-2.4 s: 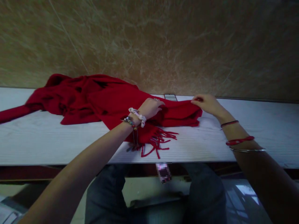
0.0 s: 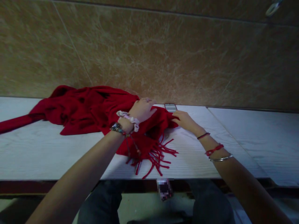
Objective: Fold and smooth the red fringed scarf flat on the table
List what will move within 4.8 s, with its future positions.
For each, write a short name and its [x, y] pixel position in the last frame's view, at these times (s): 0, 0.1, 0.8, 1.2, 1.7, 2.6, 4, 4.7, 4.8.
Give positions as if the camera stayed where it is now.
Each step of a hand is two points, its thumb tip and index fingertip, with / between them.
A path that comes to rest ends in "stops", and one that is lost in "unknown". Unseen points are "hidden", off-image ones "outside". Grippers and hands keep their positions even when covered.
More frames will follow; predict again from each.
red fringed scarf: [110, 114] [111, 113] [114, 113] [115, 113] [122, 114] [121, 114] [118, 114] [116, 114] [116, 114]
left hand: [152, 109]/[154, 105] [158, 113]/[160, 109] unknown
right hand: [174, 119]/[170, 120] [181, 110]/[176, 111] [186, 124]/[180, 121] [177, 131]/[172, 127] [186, 104]/[185, 105] [175, 119]/[172, 115] [174, 122]/[172, 121] [179, 121]/[179, 121] [180, 121]/[179, 121]

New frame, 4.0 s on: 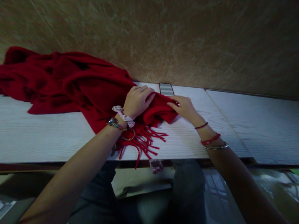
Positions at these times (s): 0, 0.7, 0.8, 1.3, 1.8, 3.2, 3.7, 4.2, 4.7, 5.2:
red fringed scarf: [98, 90] [95, 90] [95, 90] [94, 90] [94, 91] stops
left hand: [154, 94]/[154, 94] [147, 89]/[148, 89] [147, 90]/[149, 89] [147, 91]/[148, 90] [139, 84]/[139, 85] [162, 109]/[163, 105] [140, 90]/[148, 92] [136, 91]/[146, 89] [163, 107]/[168, 98] [165, 106]/[167, 103]
right hand: [168, 104]/[166, 102] [174, 102]/[173, 103] [174, 103]/[173, 103] [174, 106]/[171, 105] [198, 84]/[195, 85] [182, 93]/[183, 95] [179, 105]/[179, 92] [200, 89]/[208, 81] [166, 103]/[172, 96] [167, 103]/[172, 98]

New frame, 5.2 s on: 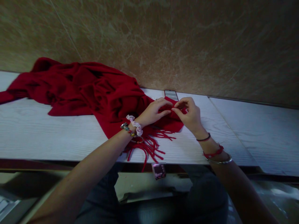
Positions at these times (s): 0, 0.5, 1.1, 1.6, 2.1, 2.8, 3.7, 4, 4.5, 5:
red fringed scarf: [108, 98] [107, 97] [107, 98] [107, 97] [109, 98] [106, 98] [111, 98] [109, 99] [110, 98] [115, 94]
left hand: [171, 112]/[172, 109] [171, 112]/[177, 101] [157, 91]/[155, 92] [163, 95]/[161, 96] [148, 83]/[146, 83] [136, 79]/[133, 79] [157, 110]/[164, 97] [141, 96]/[148, 92] [141, 91]/[144, 88] [145, 73]/[140, 71]
right hand: [173, 109]/[177, 104] [174, 110]/[174, 110] [172, 113]/[172, 112] [194, 100]/[191, 98] [186, 106]/[185, 106] [187, 117]/[187, 116] [191, 103]/[190, 106] [182, 118]/[180, 120] [201, 99]/[199, 98] [207, 82]/[205, 82]

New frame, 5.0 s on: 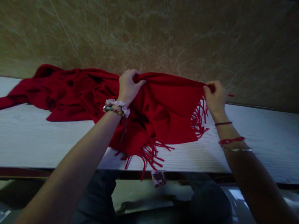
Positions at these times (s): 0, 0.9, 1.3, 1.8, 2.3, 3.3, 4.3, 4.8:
red fringed scarf: [114, 100] [116, 100] [108, 116] [109, 125] [118, 121] [110, 121] [117, 126] [112, 124]
left hand: [144, 80]/[140, 77] [128, 120]/[136, 111] [74, 117]/[86, 107] [130, 118]/[134, 113] [111, 93]/[115, 92] [82, 90]/[84, 85] [109, 107]/[103, 91] [78, 102]/[73, 94]
right hand: [205, 88]/[203, 88] [191, 138]/[185, 128] [202, 140]/[197, 130] [179, 133]/[178, 119] [188, 133]/[189, 121] [162, 143]/[157, 128] [184, 139]/[183, 126] [147, 141]/[143, 124]

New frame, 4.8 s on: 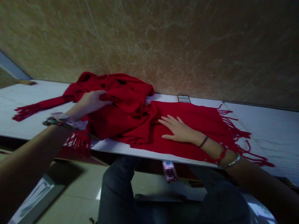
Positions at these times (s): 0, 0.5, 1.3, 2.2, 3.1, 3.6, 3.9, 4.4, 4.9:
red fringed scarf: [135, 118] [132, 119] [141, 122] [135, 109] [137, 109] stops
left hand: [111, 99]/[107, 94] [102, 85]/[96, 76] [136, 119]/[140, 114] [169, 118]/[163, 108] [173, 113]/[169, 105] unknown
right hand: [164, 135]/[160, 120] [166, 136]/[163, 125] [186, 137]/[183, 125] [201, 121]/[204, 113] [204, 113]/[205, 107] [206, 113]/[203, 107] [197, 111]/[199, 106] [208, 110]/[209, 104] [206, 119]/[210, 114]

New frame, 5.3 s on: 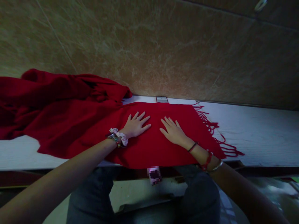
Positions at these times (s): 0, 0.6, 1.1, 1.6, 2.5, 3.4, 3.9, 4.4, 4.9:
right hand: [160, 129]/[161, 120] [189, 122]/[190, 117] [193, 121]/[194, 116] [194, 121]/[194, 117] [194, 121]/[195, 117] [163, 125]/[161, 117] [171, 117]/[172, 110] unknown

